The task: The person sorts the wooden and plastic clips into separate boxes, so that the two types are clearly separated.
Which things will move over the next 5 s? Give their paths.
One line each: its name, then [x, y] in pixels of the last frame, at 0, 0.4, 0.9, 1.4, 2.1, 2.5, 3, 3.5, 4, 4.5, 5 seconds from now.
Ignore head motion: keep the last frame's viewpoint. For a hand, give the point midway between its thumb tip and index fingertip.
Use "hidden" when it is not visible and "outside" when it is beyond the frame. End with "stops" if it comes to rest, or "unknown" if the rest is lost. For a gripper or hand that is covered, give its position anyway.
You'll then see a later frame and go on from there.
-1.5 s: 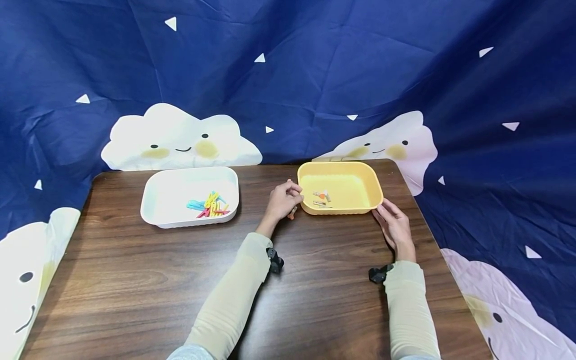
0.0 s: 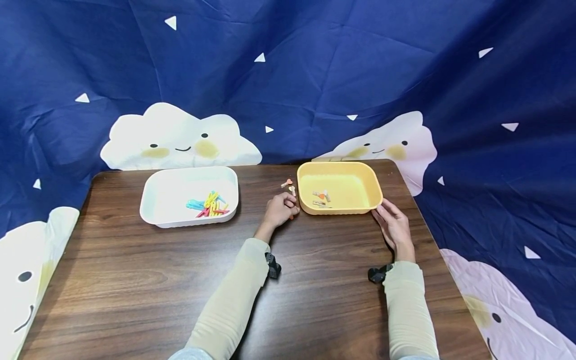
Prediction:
wooden clip with peach decoration: [292, 213] [294, 208] [293, 208] [292, 207] [293, 196] [294, 192] [297, 189] [301, 189] [306, 191] [313, 202] [313, 202]
left hand: [304, 206] [303, 209] [303, 210] [302, 208] [303, 196] [304, 192] [306, 188] [311, 189] [314, 188] [309, 188] [302, 190]

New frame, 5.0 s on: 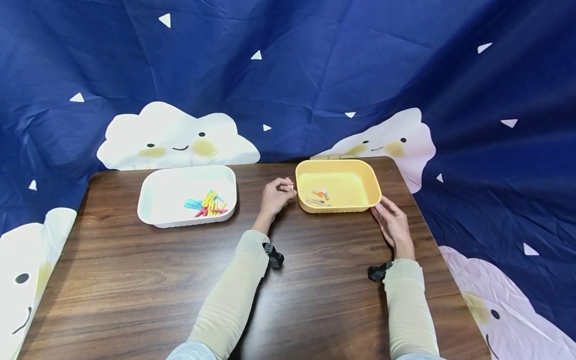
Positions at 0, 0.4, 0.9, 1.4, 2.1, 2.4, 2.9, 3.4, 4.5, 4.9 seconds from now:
left hand: [300, 189] [292, 191] [289, 187] [289, 186] [290, 189] [290, 189] [291, 190] [289, 188] [294, 184] [298, 186]

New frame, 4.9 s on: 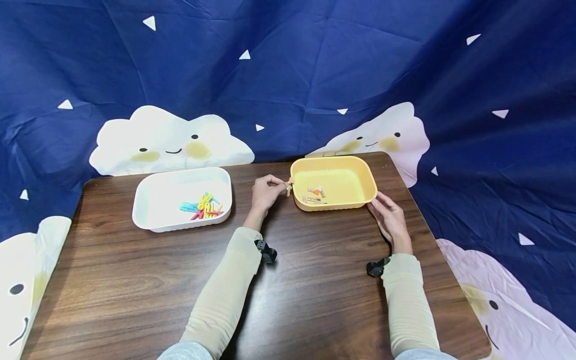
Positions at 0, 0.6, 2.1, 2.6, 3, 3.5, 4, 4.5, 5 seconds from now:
wooden clip with orange decoration: [290, 182] [297, 185] [302, 196] stops

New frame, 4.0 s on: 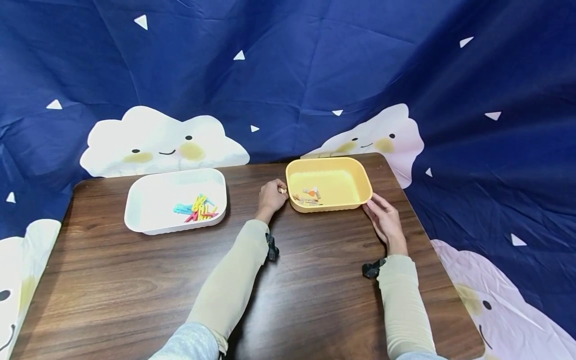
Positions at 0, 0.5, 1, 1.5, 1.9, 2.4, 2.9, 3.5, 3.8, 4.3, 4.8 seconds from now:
wooden clip with pale yellow decoration: [283, 191] [281, 189] [278, 182] [280, 179] [285, 179] [289, 179] [291, 180] [299, 195] stops
left hand: [293, 192] [292, 189] [290, 183] [292, 179] [296, 179] [302, 179] [305, 179] [303, 180] [298, 181] [285, 183] [276, 180]
right hand: [374, 197] [374, 197] [374, 196] [374, 197] [374, 196] [374, 196] [374, 196] [374, 196] [375, 196] [389, 186] [377, 178]

